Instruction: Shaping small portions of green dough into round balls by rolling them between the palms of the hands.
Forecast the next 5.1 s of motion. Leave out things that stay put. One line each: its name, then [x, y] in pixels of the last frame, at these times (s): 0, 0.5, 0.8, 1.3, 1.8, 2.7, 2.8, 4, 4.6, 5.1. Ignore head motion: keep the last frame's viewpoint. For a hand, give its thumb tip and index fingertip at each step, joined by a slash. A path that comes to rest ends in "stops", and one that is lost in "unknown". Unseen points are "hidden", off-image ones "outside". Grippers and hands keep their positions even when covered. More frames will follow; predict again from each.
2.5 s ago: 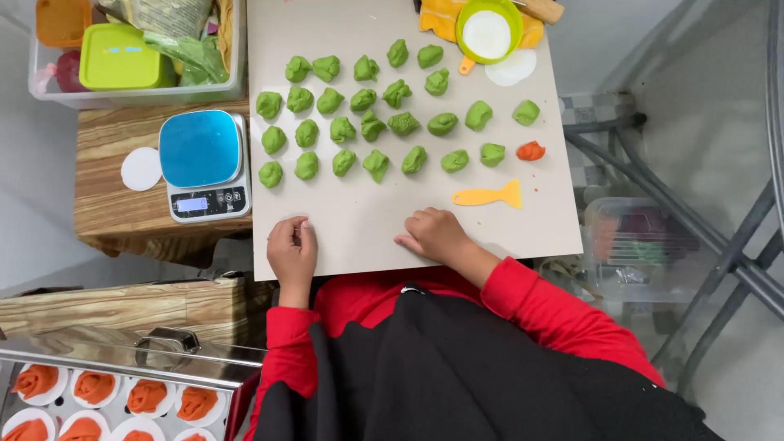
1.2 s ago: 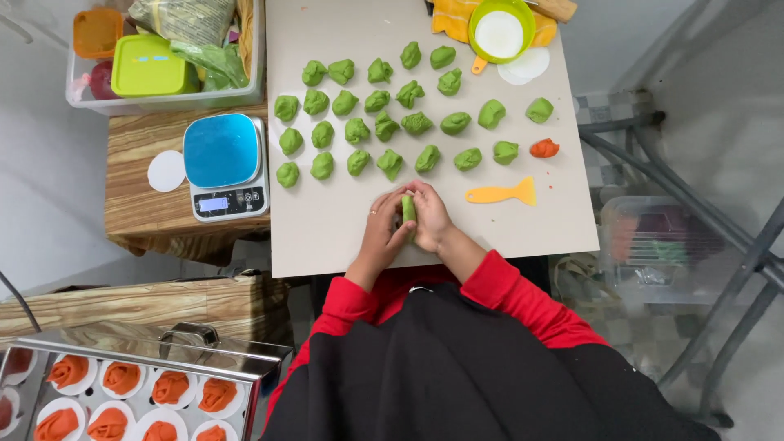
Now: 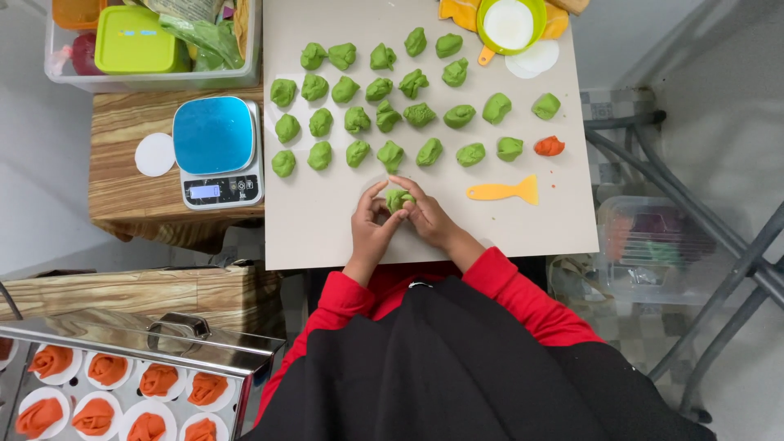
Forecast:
left hand: [403, 212]/[383, 184] [382, 201]/[393, 190] [405, 212]/[399, 195] [384, 202]/[398, 203] [397, 207]/[403, 209] [383, 203]/[396, 199] [381, 202]/[395, 198] [388, 204]/[398, 187] [395, 210]/[398, 195] [416, 224]/[401, 198]
right hand: [406, 203]/[392, 178] [390, 214]/[385, 182] [400, 197]/[389, 186] [395, 215]/[383, 192] [399, 214]/[394, 198] [410, 213]/[389, 184] [406, 211]/[390, 185] [396, 223]/[395, 186] [407, 207]/[383, 188] [398, 201]/[387, 191]

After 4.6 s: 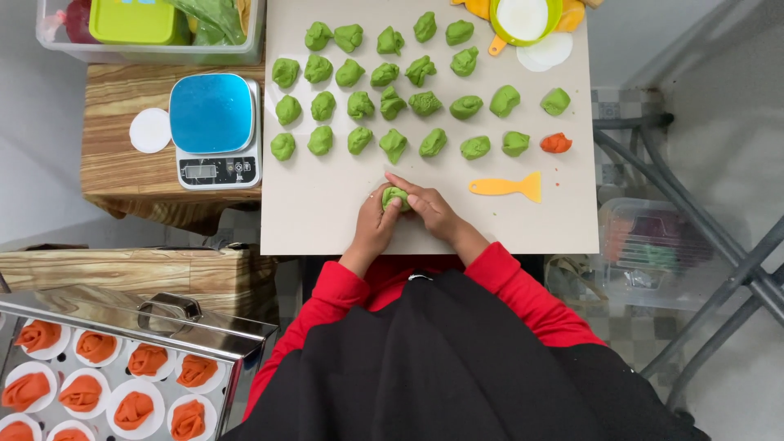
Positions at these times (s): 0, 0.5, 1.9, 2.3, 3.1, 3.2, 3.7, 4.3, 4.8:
green dough portion: [394, 198] [400, 198] [382, 189] [381, 190] [361, 189] [368, 191] [370, 200] [362, 190] [373, 205]
left hand: [397, 199]/[401, 184] [417, 214]/[404, 187] [382, 195]/[385, 167] [384, 191]/[385, 168] [368, 185]/[369, 171] [367, 185]/[375, 173] [368, 194]/[379, 187] [370, 191]/[357, 168] [365, 187]/[381, 195]
right hand: [409, 196]/[385, 175] [401, 190]/[390, 179] [388, 217]/[385, 177] [392, 208]/[388, 175] [396, 202]/[390, 177] stops

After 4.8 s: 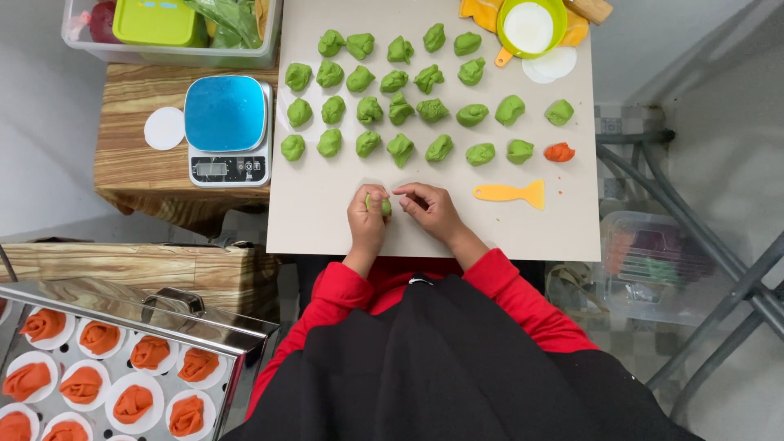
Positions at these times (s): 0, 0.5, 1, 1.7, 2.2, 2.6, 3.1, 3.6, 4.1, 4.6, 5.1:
green dough portion: [380, 206] [378, 205] [379, 193] [370, 197] [364, 201] [378, 207] [381, 209] [382, 199] [375, 192] [382, 204] [383, 187]
left hand: [372, 188]/[387, 197] [377, 191]/[392, 193] [375, 190]/[385, 176] [375, 183]/[385, 183] [385, 193]/[373, 191] [375, 192]/[389, 199] [367, 186]/[389, 208] [367, 183]/[388, 186] [395, 190]/[367, 174] [391, 191]/[395, 204] [380, 185]/[382, 176]
right hand: [401, 198]/[395, 192] [405, 193]/[397, 189] [403, 189]/[397, 187] [394, 190]/[390, 190] [394, 189]/[389, 190] [395, 194]/[390, 195] [396, 194]/[390, 195] [400, 195]/[394, 190] [403, 195]/[401, 180] [411, 200]/[411, 183] [395, 210]/[391, 194]

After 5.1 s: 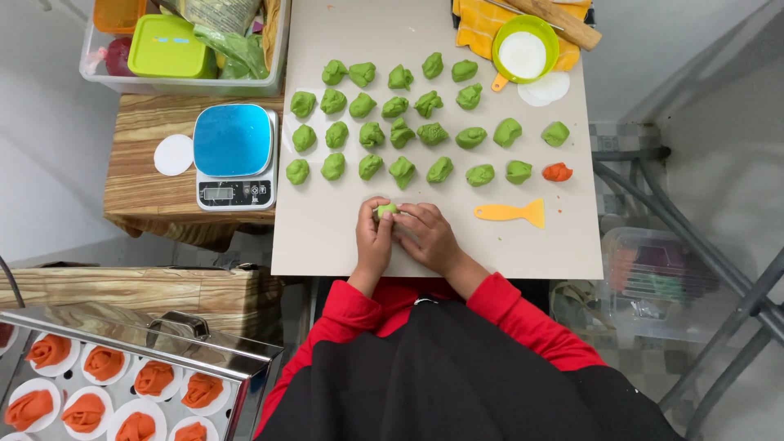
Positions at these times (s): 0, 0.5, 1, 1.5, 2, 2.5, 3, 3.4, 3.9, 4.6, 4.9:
green dough portion: [386, 211] [397, 220] hidden hidden hidden hidden hidden hidden [408, 228] [311, 45] [308, 40]
left hand: [382, 209]/[384, 200] [400, 216]/[395, 210] [357, 209]/[361, 195] [344, 217]/[343, 207] [350, 216]/[348, 207] [349, 213]/[348, 205] [349, 214]/[348, 206] [348, 216]/[346, 209] [411, 235]/[410, 200] [319, 56]/[306, 25] [302, 51]/[300, 22]
right hand: [397, 233]/[394, 217] [397, 232]/[399, 211] [422, 249]/[418, 243] [369, 232]/[378, 227] [376, 212]/[390, 213] [395, 214]/[410, 215] [398, 237]/[414, 239] [365, 226]/[373, 229] [427, 193]/[414, 189] [456, 211]/[452, 207] [458, 207]/[455, 206]

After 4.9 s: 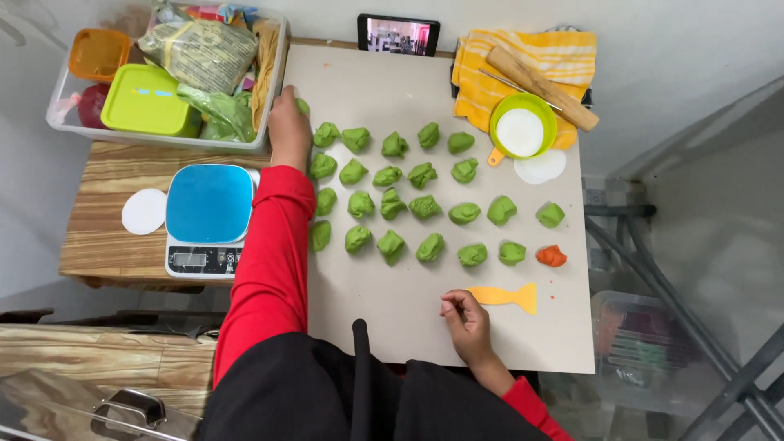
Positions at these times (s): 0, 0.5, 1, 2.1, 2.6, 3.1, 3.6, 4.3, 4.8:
green dough portion: hidden hidden [420, 314] [418, 332] [411, 335] [417, 337] [405, 328] [424, 344] [423, 342]
left hand: [292, 117]/[292, 88] [297, 162]/[292, 155] [419, 308]/[421, 285] [414, 340]/[423, 313] [404, 328]/[418, 314] [416, 350]/[427, 317] [406, 325]/[417, 311] [413, 358]/[436, 324] [426, 355]/[433, 323]
right hand: [447, 304]/[444, 301] [445, 308]/[439, 304] [435, 334]/[424, 317] [415, 332]/[421, 330] [435, 332]/[414, 344] [412, 339]/[415, 335] [397, 339]/[412, 329] [407, 345]/[426, 327] [437, 346]/[427, 343]

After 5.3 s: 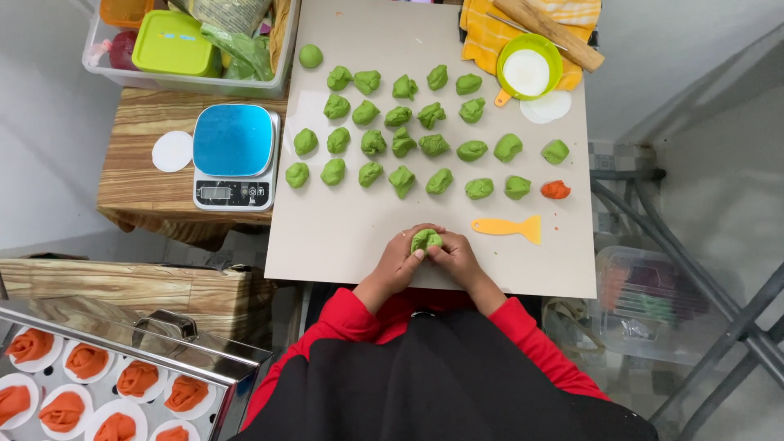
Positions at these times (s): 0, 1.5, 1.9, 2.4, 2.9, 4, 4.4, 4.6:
green dough portion: [425, 241] [417, 236] [415, 230] [424, 234] [431, 230] [413, 226] [421, 225] [426, 227]
left hand: [426, 248]/[442, 222] [424, 230]/[435, 228] [424, 233]/[431, 228] [437, 234]/[438, 221] [427, 230]/[440, 211] [405, 223]/[416, 217] [418, 219]/[419, 216] [424, 219]/[424, 218]
right hand: [428, 247]/[434, 259] [417, 255]/[426, 252] [416, 248]/[424, 217] [434, 238]/[430, 234] [434, 237]/[433, 230] [420, 243]/[420, 219] [413, 244]/[423, 210] [418, 242]/[428, 216]

